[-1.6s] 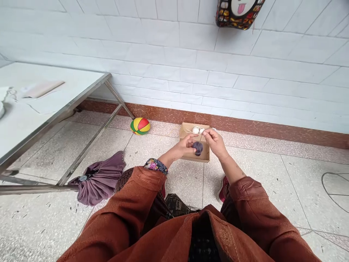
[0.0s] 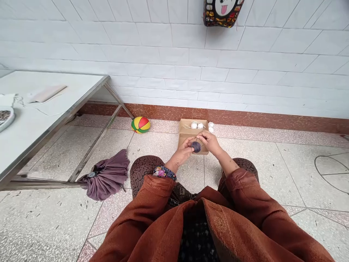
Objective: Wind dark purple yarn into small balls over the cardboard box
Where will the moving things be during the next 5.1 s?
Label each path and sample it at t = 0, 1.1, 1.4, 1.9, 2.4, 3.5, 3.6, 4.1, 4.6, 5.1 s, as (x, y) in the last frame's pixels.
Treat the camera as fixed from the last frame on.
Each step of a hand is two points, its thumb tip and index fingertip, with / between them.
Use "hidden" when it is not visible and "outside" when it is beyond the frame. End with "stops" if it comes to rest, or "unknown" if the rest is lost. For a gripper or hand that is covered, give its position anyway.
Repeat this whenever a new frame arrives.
larger dark purple yarn ball: (196, 147) (190, 146) (188, 144) (197, 151) (189, 144) (190, 145) (188, 144) (192, 151) (191, 145) (180, 139)
left hand: (195, 149)/(196, 138) (191, 148)/(190, 142) (190, 146)/(189, 143) (197, 152)/(195, 141) (189, 146)/(190, 141) (191, 147)/(191, 140) (190, 145)/(190, 139) (195, 152)/(192, 142) (192, 148)/(191, 141) (180, 140)/(178, 137)
right hand: (196, 137)/(197, 140) (193, 147)/(194, 149) (191, 152)/(194, 154) (197, 140)/(199, 144) (194, 147)/(195, 150) (193, 144)/(195, 148) (193, 147)/(194, 150) (195, 141)/(196, 144) (203, 139)/(202, 141) (202, 150)/(200, 148)

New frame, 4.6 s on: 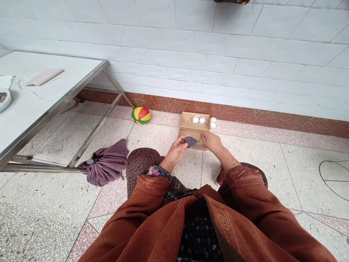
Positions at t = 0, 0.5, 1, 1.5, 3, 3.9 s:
larger dark purple yarn ball: (189, 141) (178, 133) (182, 134) (189, 140) (187, 140) (188, 123)
left hand: (189, 144)/(189, 137) (177, 134)/(176, 131) (182, 137)/(179, 131) (190, 143)/(187, 137) (188, 144)/(186, 138) (188, 126)/(186, 120)
right hand: (202, 135)/(201, 137) (200, 146)/(199, 144) (181, 150)/(180, 148) (194, 136)/(193, 139) (191, 142)/(192, 145) (189, 135)/(189, 138)

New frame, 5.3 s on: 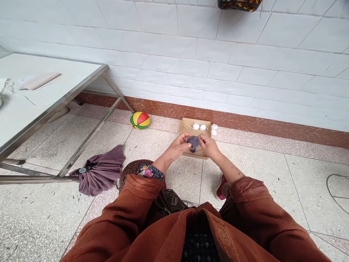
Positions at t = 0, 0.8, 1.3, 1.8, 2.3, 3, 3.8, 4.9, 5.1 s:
larger dark purple yarn ball: (193, 142) (190, 138) (196, 148) (187, 135) (197, 152) (192, 147) (198, 149) (191, 139) (191, 141)
left hand: (192, 145)/(192, 137) (189, 142)/(190, 133) (196, 151)/(195, 143) (189, 139)/(184, 131) (195, 155)/(200, 137) (195, 151)/(196, 139) (197, 154)/(198, 137) (193, 144)/(192, 135) (194, 147)/(192, 137)
right hand: (196, 138)/(196, 143) (195, 139)/(195, 143) (198, 136)/(198, 140) (186, 159)/(187, 161) (206, 131)/(202, 136) (196, 142)/(195, 146) (199, 138)/(199, 142) (194, 148)/(194, 152) (194, 149)/(194, 152)

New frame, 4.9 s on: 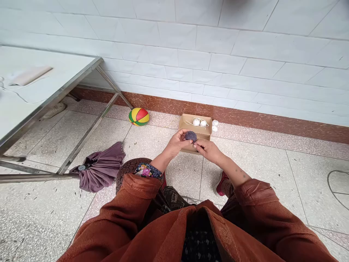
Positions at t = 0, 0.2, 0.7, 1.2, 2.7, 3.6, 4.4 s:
larger dark purple yarn ball: (191, 137) (191, 138) (194, 141) (191, 139) (188, 139) (187, 156) (195, 168)
left hand: (193, 142)/(191, 133) (194, 145)/(192, 134) (194, 147)/(196, 133) (195, 145)/(192, 135) (193, 143)/(190, 135) (193, 164)/(190, 153) (195, 173)/(195, 152)
right hand: (194, 146)/(194, 149) (194, 147)/(194, 150) (197, 137)/(197, 141) (192, 149)/(192, 151) (190, 154)/(192, 157) (193, 159)/(191, 161) (194, 153)/(194, 156)

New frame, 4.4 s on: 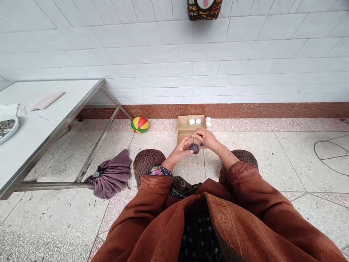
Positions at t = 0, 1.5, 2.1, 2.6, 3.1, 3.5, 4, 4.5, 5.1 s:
larger dark purple yarn ball: (194, 148) (183, 141) (190, 142) (186, 144) (184, 113) (192, 124) (190, 118) (197, 129) (189, 123)
left hand: (194, 151)/(192, 137) (186, 142)/(181, 136) (188, 145)/(187, 133) (193, 147)/(190, 143) (183, 113)/(183, 109) (194, 125)/(192, 117) (191, 117)/(191, 114) (198, 131)/(197, 118) (192, 125)/(190, 121)
right hand: (191, 136)/(192, 139) (186, 158)/(187, 160) (194, 137)/(195, 141) (189, 146)/(189, 149) (190, 119)/(191, 122) (195, 112)/(195, 117) (194, 125)/(195, 128) (196, 116)/(198, 120) (191, 125)/(194, 129)

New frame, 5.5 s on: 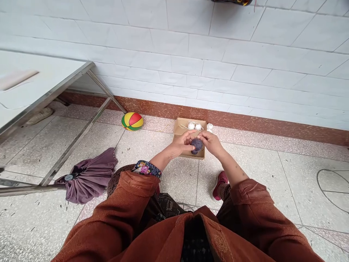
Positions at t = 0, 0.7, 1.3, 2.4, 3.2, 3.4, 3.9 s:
larger dark purple yarn ball: (196, 145) (196, 147) (187, 136) hidden (190, 143) (198, 153) (189, 137)
left hand: (196, 148)/(198, 132) (196, 152)/(198, 134) (191, 139)/(189, 134) unknown
right hand: (197, 136)/(197, 141) (199, 134)/(198, 138) (191, 148)/(191, 150) (197, 138)/(197, 141) (199, 140)/(198, 145) (202, 132)/(202, 137) (192, 144)/(193, 147)

